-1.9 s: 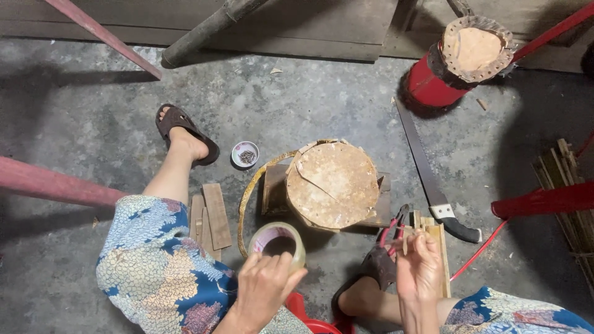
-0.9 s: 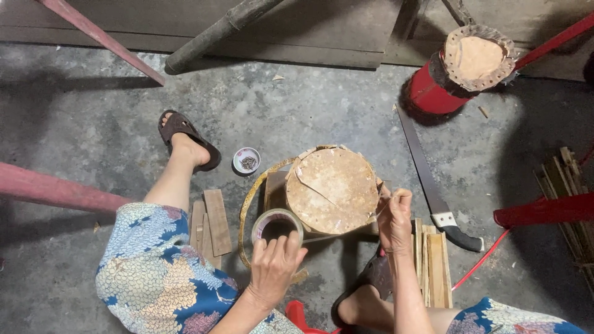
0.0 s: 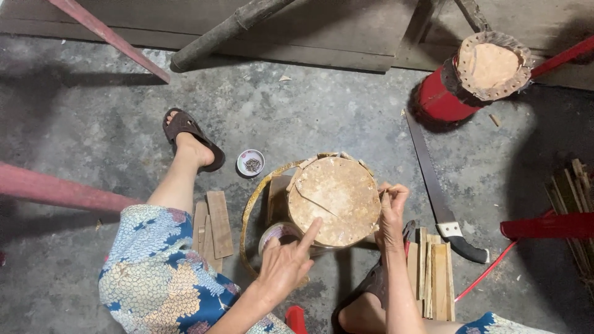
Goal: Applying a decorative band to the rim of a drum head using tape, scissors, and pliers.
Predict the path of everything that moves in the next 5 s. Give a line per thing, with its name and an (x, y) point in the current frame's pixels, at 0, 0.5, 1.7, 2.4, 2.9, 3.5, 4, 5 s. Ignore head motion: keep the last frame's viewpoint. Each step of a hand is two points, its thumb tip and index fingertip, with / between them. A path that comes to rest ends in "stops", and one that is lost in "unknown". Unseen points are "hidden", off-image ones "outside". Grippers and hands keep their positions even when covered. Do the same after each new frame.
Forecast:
roll of clear tape: (281, 244) (281, 239) (228, 235) (231, 254) (255, 240) (264, 206) (266, 196) (265, 197)
left hand: (305, 259)/(312, 214) (305, 252)/(314, 213) (247, 248)/(244, 246) (250, 269)/(250, 269) (263, 261)/(265, 256) (279, 225)/(274, 221) (283, 213)/(276, 207) (280, 209)/(276, 208)
right hand: (384, 194)/(391, 193) (387, 197)/(400, 173) (331, 204)/(347, 178) (297, 285)/(311, 248) (316, 266)/(321, 267) (323, 267)/(330, 268) (321, 251)/(327, 254) (304, 260)/(336, 225)

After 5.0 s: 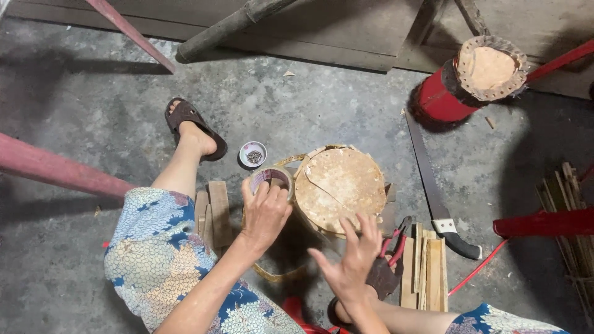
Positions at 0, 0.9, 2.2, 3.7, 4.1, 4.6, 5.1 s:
roll of clear tape: (271, 187) (268, 193) (273, 167) (323, 133) (358, 128) (396, 139) (408, 163)
left hand: (285, 200)/(281, 199) (289, 206)/(281, 196) (286, 188)/(282, 188) (316, 213)/(292, 185) (315, 215)/(296, 190) (313, 212)/(295, 187) (311, 212)/(293, 187)
right hand: (308, 250)/(341, 217) (311, 227)/(326, 218) (324, 155)/(334, 130) (317, 125)/(306, 120) (356, 120)/(339, 117) (395, 133)/(373, 128) (424, 162)/(395, 152)

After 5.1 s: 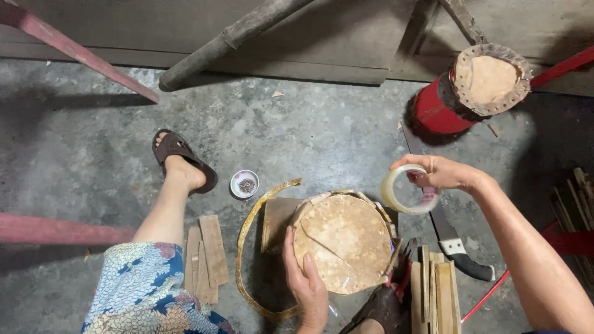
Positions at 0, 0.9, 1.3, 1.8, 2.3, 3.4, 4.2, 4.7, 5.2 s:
roll of clear tape: (410, 189) (418, 238) (418, 236) (419, 230) (417, 235) (395, 298) outside stops
left hand: (307, 258)/(287, 231) (305, 260)/(286, 233) (303, 264)/(293, 230) (390, 275)/(393, 225) (387, 258)/(388, 224) (386, 249)/(385, 227) (391, 240)/(386, 228) (337, 252)/(353, 210) (320, 300)/(325, 243)
right hand: (427, 188)/(395, 178) (439, 238)/(408, 211) (440, 236)/(409, 211) (434, 229)/(411, 208) (431, 232)/(401, 208) (418, 316)/(391, 265) outside/(362, 293) outside/(355, 288) outside/(358, 298)

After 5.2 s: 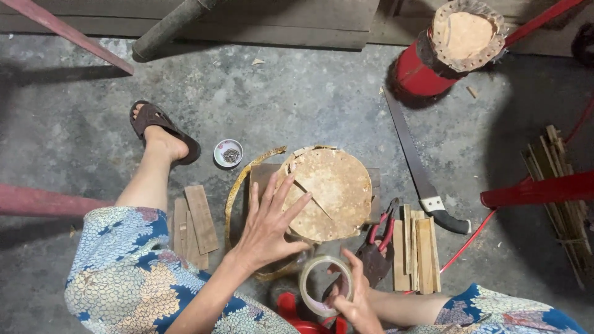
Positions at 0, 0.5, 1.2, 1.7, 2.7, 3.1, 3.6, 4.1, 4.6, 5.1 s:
roll of clear tape: (326, 285) (321, 293) (303, 273) (311, 286) (292, 293) (289, 295) (282, 284) (269, 262) (246, 220) (254, 197)
left hand: (308, 249)/(311, 194) (305, 243)/(312, 194) (311, 241)/(314, 194) (304, 242)/(313, 198) (292, 242)/(316, 197) (294, 295)/(277, 247) (273, 274)/(281, 253) (261, 254)/(268, 235) (233, 216)/(234, 202) (241, 196)/(243, 191)
right hand: (333, 301)/(344, 250) (336, 305)/(343, 261) (311, 283)/(327, 254) (314, 300)/(331, 263) (294, 301)/(326, 249) (296, 306)/(330, 250) (308, 228)/(305, 208) (289, 233)/(286, 204) stops

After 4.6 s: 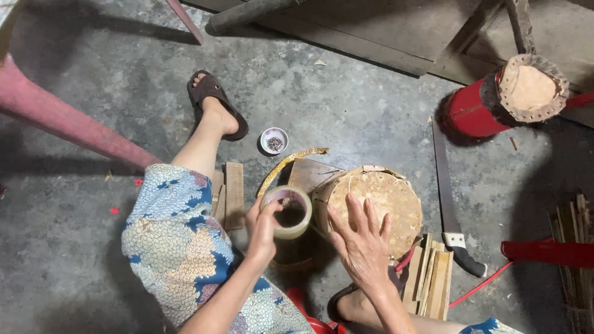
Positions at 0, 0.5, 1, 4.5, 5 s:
roll of clear tape: (286, 212) (299, 192) (295, 198) (283, 197) (311, 199)
blue-handled scissors: hidden hidden hidden outside (519, 293)
left hand: (275, 205)/(277, 192) (287, 188)/(289, 184) (289, 195)/(270, 191) (250, 137)/(242, 129) (311, 209)/(290, 191)
right hand: (328, 235)/(331, 207) (327, 235)/(331, 207) (315, 245)/(327, 201) outside unknown

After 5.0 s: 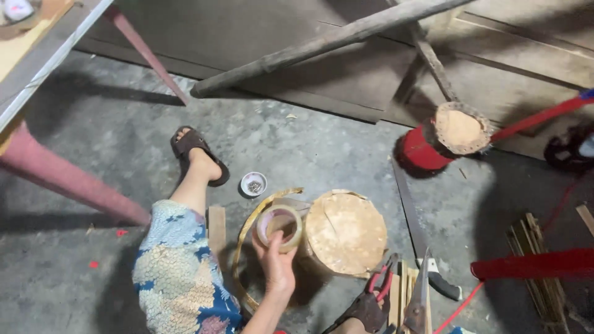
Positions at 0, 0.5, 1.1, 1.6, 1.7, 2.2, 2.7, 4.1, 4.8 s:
roll of clear tape: (279, 228) (276, 236) (277, 233) (270, 226) (271, 226) (273, 228) (272, 227) (252, 225) (280, 230)
blue-handled scissors: (473, 294) (382, 289) (321, 230) (321, 232) (328, 230) (349, 234) (332, 230) (348, 236) (340, 209)
left hand: (280, 238)/(259, 223) (272, 245)/(267, 234) (269, 244)/(265, 235) (265, 238)/(257, 230) (267, 240)/(259, 229) (271, 241)/(261, 227) (272, 241)/(265, 227) (247, 237)/(243, 229) (276, 247)/(268, 227)

